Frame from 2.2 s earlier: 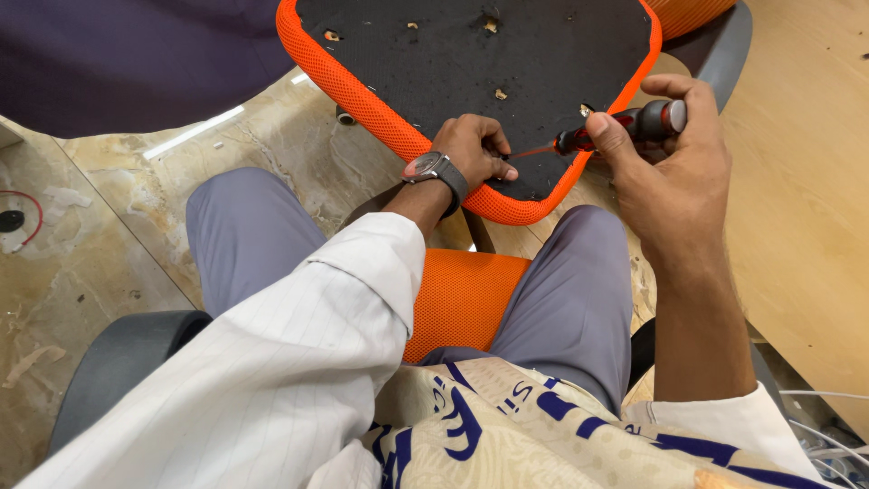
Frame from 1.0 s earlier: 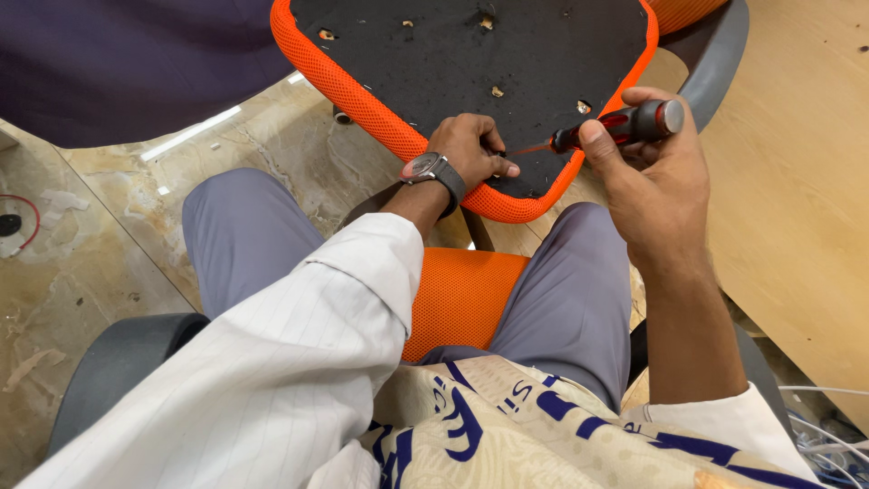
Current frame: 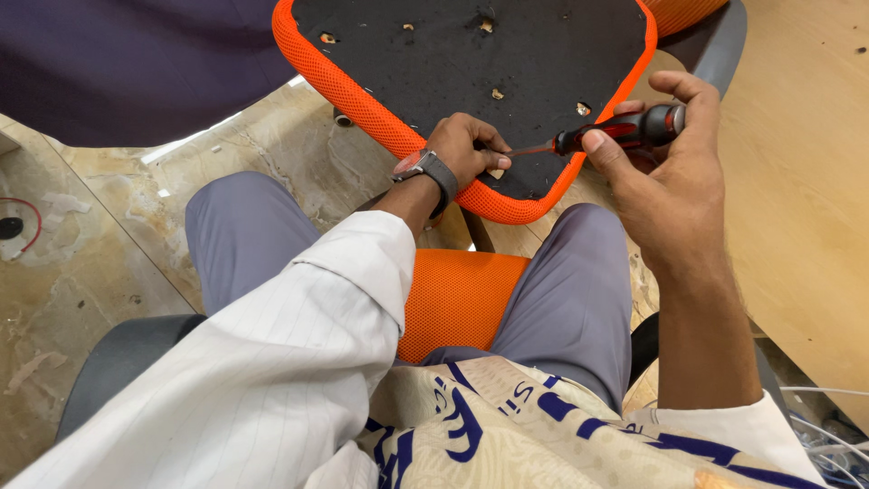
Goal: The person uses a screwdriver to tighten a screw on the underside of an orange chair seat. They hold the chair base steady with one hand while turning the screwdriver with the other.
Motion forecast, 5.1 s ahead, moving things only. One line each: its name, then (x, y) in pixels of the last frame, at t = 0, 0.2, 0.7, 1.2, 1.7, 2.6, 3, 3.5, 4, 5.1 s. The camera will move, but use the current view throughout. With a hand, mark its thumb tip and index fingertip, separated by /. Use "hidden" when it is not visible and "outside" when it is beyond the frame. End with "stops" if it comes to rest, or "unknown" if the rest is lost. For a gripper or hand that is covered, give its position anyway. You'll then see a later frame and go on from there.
red and black screwdriver: (611, 133) (601, 135) (614, 126) (609, 117) (611, 125) (617, 117) (612, 110) (609, 93) (616, 97) (619, 106)
right hand: (595, 139)/(652, 81) (593, 140)/(631, 93) (618, 134)/(654, 90) (600, 118)/(645, 55) (609, 128)/(644, 82) (631, 110)/(660, 63) (602, 111)/(671, 36) (614, 97)/(642, 57) (622, 102)/(655, 45) (625, 103)/(668, 50)

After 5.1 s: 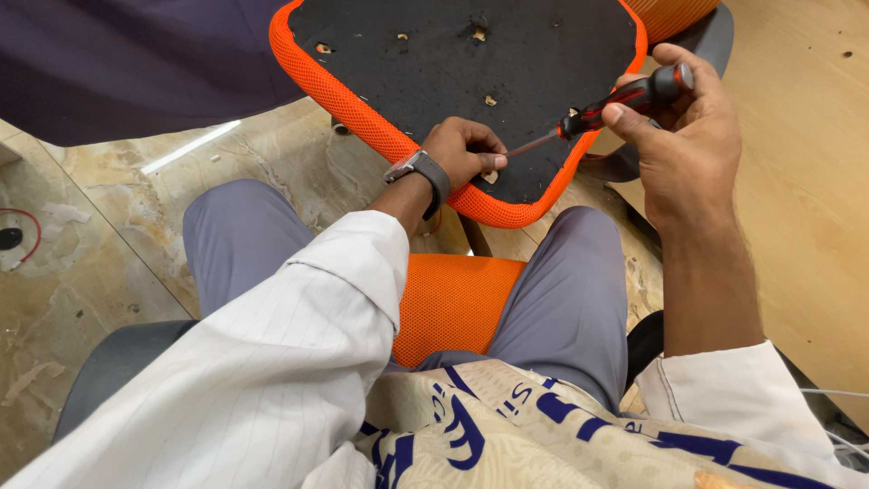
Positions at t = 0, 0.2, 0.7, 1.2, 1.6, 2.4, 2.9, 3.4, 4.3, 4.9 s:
red and black screwdriver: (607, 110) (607, 106) (606, 108) (607, 131) (605, 122) (603, 118) (591, 110) (604, 119) (599, 112) (598, 115)
right hand: (612, 107)/(652, 55) (603, 104)/(649, 61) (615, 111)/(646, 64) (612, 152)/(654, 80) (614, 128)/(661, 74) (613, 127)/(662, 43) (592, 114)/(636, 41) (610, 117)/(640, 85) (597, 123)/(657, 59) (595, 122)/(641, 59)

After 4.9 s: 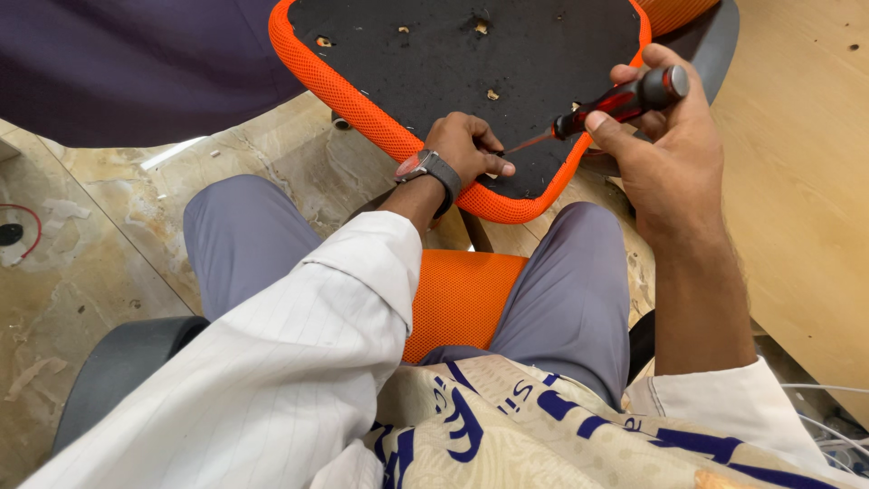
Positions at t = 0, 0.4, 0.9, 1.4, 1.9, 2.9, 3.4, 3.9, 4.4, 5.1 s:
red and black screwdriver: (603, 110) (605, 107) (605, 101) (598, 102) (599, 103) (601, 105) (611, 109) (582, 142) (599, 128) (616, 115)
right hand: (600, 118)/(647, 53) (599, 109)/(662, 43) (605, 97)/(663, 41) (592, 94)/(637, 40) (597, 91)/(640, 43) (591, 119)/(653, 42) (621, 119)/(673, 36) (598, 132)/(645, 69) (581, 124)/(605, 103) (599, 107)/(630, 88)

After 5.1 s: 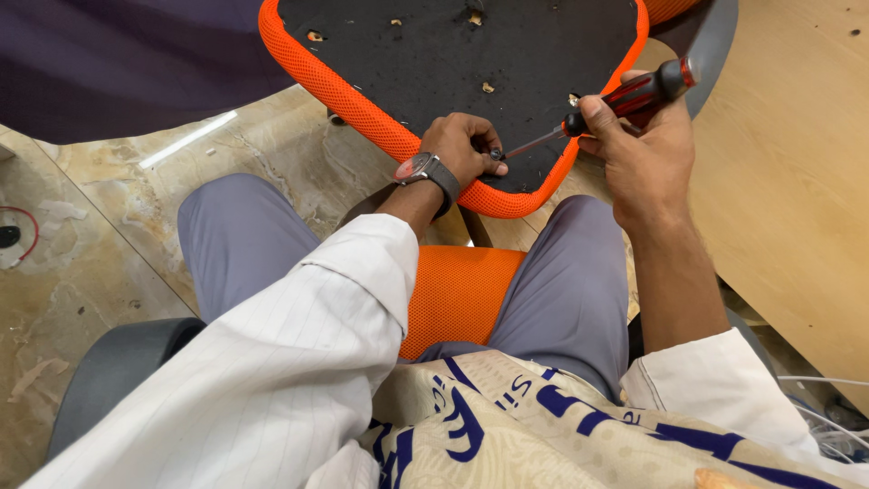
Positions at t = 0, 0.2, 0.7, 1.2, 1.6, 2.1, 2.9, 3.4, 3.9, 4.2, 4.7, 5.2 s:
left hand: (503, 173)/(494, 157) (505, 171)/(498, 154) (504, 169)/(500, 150) (508, 169)/(502, 150) (513, 160)/(499, 145) (509, 158)/(500, 147) (505, 162)/(505, 148) (504, 169)/(503, 149) (510, 162)/(502, 148) (508, 165)/(508, 145) (506, 160)/(511, 143) (506, 164)/(501, 145)
right hand: (594, 98)/(625, 78) (604, 92)/(636, 76) (594, 90)/(619, 82) (588, 97)/(618, 75) (568, 108)/(593, 83) (575, 100)/(617, 67) (568, 116)/(615, 65) (585, 135)/(631, 78) (578, 109)/(615, 77) (594, 118)/(627, 77) (594, 115)/(648, 69) (583, 104)/(635, 63)

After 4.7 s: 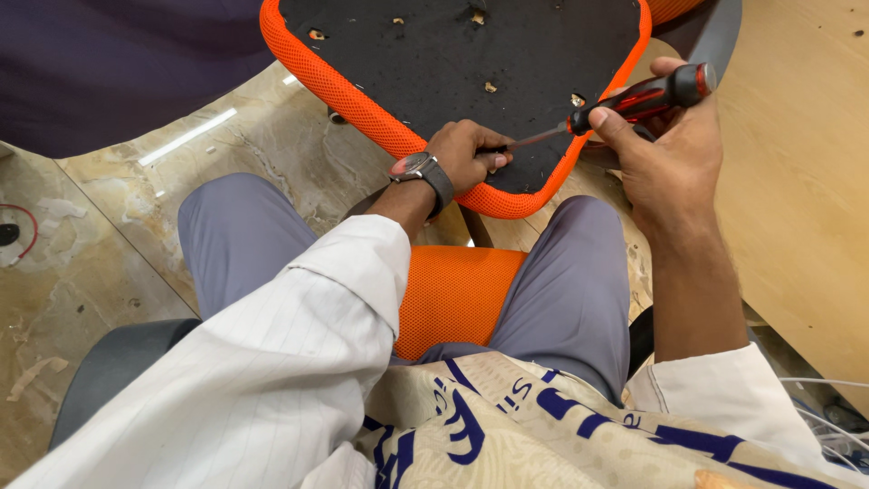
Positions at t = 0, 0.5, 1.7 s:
right hand: (598, 116)/(652, 71) (586, 106)/(639, 65) (583, 129)/(633, 86)

